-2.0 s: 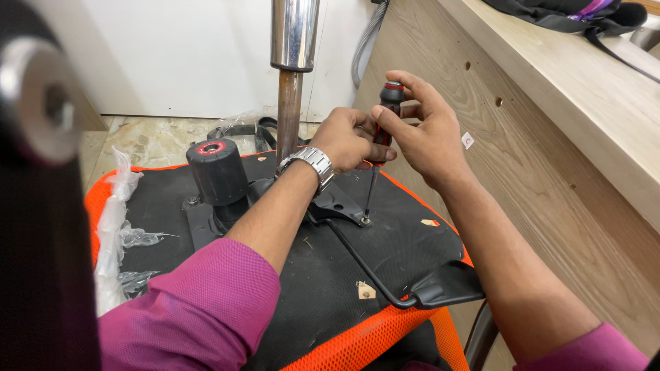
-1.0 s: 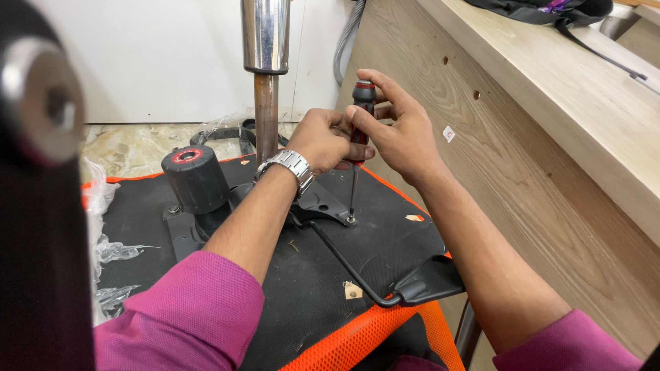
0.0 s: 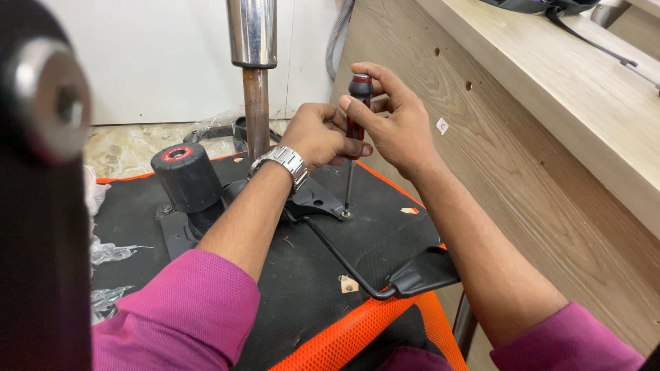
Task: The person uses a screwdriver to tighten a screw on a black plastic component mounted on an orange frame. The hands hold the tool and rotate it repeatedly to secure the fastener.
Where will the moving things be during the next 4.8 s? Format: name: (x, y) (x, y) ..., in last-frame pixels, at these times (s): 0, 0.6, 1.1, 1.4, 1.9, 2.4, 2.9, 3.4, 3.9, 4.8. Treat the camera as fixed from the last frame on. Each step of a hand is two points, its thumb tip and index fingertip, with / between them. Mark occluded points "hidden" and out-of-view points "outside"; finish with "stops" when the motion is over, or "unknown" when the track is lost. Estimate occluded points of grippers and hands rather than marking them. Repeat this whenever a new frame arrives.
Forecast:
left hand: (370, 151)/(351, 136) (369, 154)/(351, 139) (364, 149)/(364, 136) (376, 159)/(352, 142) (374, 157)/(354, 145) (374, 158)/(353, 143) (374, 156)/(354, 145) (373, 152)/(355, 138) stops
right hand: (344, 103)/(353, 70) (346, 97)/(357, 73) (352, 101)/(356, 69) (345, 104)/(356, 76) (348, 105)/(358, 68) (346, 92)/(366, 76) (352, 92)/(368, 78) (352, 92)/(360, 77) (350, 83)/(361, 78) (356, 88)/(363, 74)

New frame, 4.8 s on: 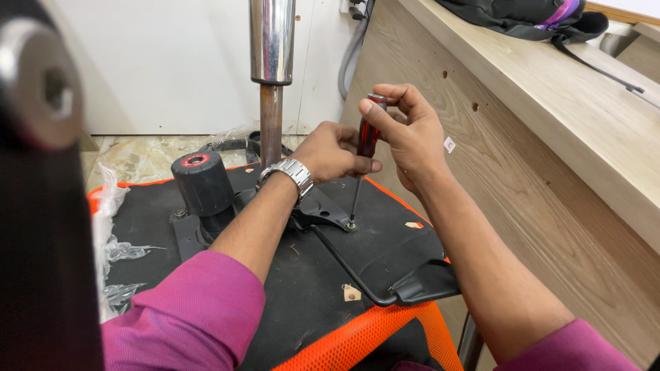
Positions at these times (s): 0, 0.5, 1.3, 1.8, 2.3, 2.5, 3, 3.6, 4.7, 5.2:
red and black screwdriver: (368, 142) (365, 140) (368, 141) (363, 140) (357, 141) (357, 144) (358, 142) (357, 144) (356, 146) (349, 144)
left hand: (377, 167)/(367, 156) (378, 170)/(358, 148) (388, 168)/(362, 149) (375, 169)/(346, 148) (367, 165)/(359, 149) (372, 168)/(357, 153) (369, 167)/(356, 151) (367, 166)/(361, 152) (369, 175)/(354, 155) (365, 170)/(358, 159)
right hand: (366, 105)/(374, 92) (359, 118)/(369, 93) (359, 116)/(373, 94) (352, 118)/(362, 89) (357, 112)/(356, 79) (342, 120)/(353, 90) (348, 123)/(357, 90) (351, 125)/(350, 83) (339, 131)/(347, 86) (351, 131)/(343, 84)

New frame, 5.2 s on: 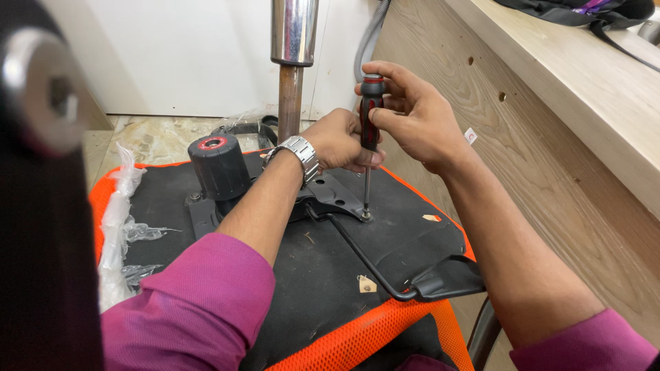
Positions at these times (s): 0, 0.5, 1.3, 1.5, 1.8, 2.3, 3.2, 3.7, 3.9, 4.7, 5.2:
right hand: (374, 118)/(367, 67) (369, 118)/(376, 63) (360, 117)/(367, 60) (354, 117)/(364, 73) (358, 114)/(368, 69) (358, 118)/(366, 71) (368, 104)/(373, 76) (373, 109)/(378, 77) (363, 110)/(367, 70) (366, 102)/(379, 77) (375, 112)/(374, 72)

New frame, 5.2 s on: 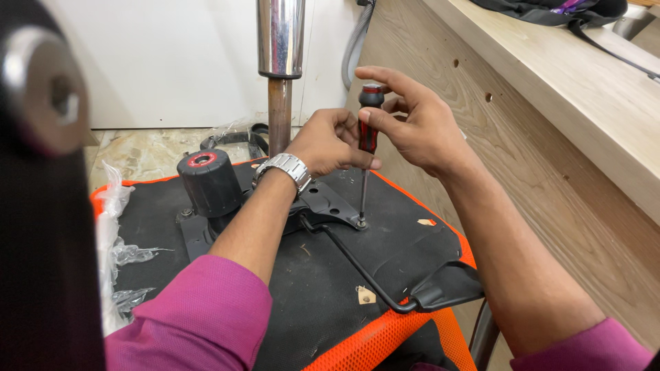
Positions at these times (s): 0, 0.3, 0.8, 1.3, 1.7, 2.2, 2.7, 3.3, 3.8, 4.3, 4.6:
left hand: (375, 167)/(359, 147) (371, 163)/(369, 143) (375, 164)/(371, 143) (380, 170)/(367, 148) (378, 165)/(372, 144) (378, 168)/(370, 147) (383, 176)/(366, 153) (387, 166)/(367, 146) (379, 155)/(368, 136) (373, 161)/(372, 144) (383, 171)/(362, 148)
right hand: (365, 121)/(362, 81) (364, 115)/(366, 83) (362, 118)/(362, 80) (355, 115)/(361, 85) (366, 115)/(365, 78) (362, 122)/(364, 82) (361, 113)/(366, 85) (357, 116)/(366, 88) (361, 113)/(370, 79) (361, 111)/(362, 74) (351, 113)/(362, 84)

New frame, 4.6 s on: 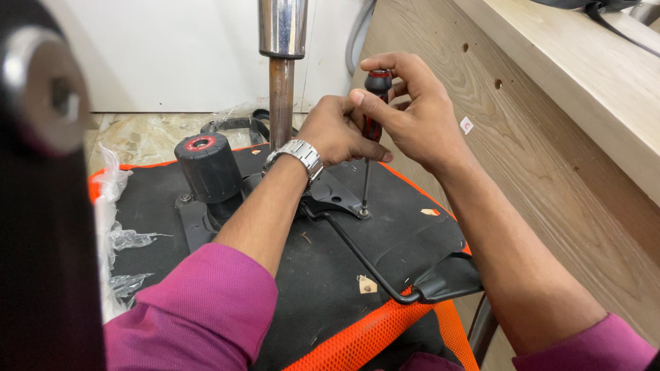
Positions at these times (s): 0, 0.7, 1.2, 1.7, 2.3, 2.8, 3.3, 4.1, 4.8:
left hand: (387, 159)/(365, 134) (391, 143)/(378, 124) (377, 145)/(380, 127) (392, 157)/(373, 135) (387, 158)/(374, 136) (379, 143)/(380, 128) (385, 137)/(381, 122) (382, 147)/(372, 132) (384, 143)/(380, 125)
right hand: (355, 97)/(367, 66) (365, 96)/(377, 61) (372, 107)/(370, 59) (362, 108)/(374, 65) (364, 104)/(380, 62) (370, 106)/(378, 63) (376, 103)/(380, 56) (374, 108)/(374, 54) (378, 112)/(380, 61)

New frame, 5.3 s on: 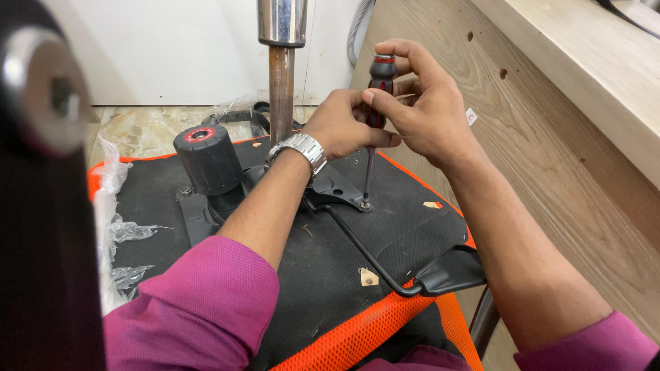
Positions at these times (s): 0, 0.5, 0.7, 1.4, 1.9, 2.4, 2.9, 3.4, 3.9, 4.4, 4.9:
left hand: (396, 144)/(377, 129) (398, 152)/(373, 130) (393, 143)/(383, 127) (390, 145)/(373, 120) (394, 150)/(379, 128) (391, 151)/(380, 127) (391, 145)/(383, 119) (396, 151)/(373, 126) (383, 144)/(378, 122) (385, 136)/(389, 108) (396, 141)/(369, 111)
right hand: (369, 100)/(380, 53) (363, 92)/(381, 52) (377, 89)/(385, 50) (378, 90)/(382, 45) (375, 92)/(386, 57) (389, 94)/(385, 50) (386, 95)/(398, 35) (375, 93)/(383, 48) (364, 91)/(366, 53) (384, 87)/(373, 49) (373, 95)/(378, 46)

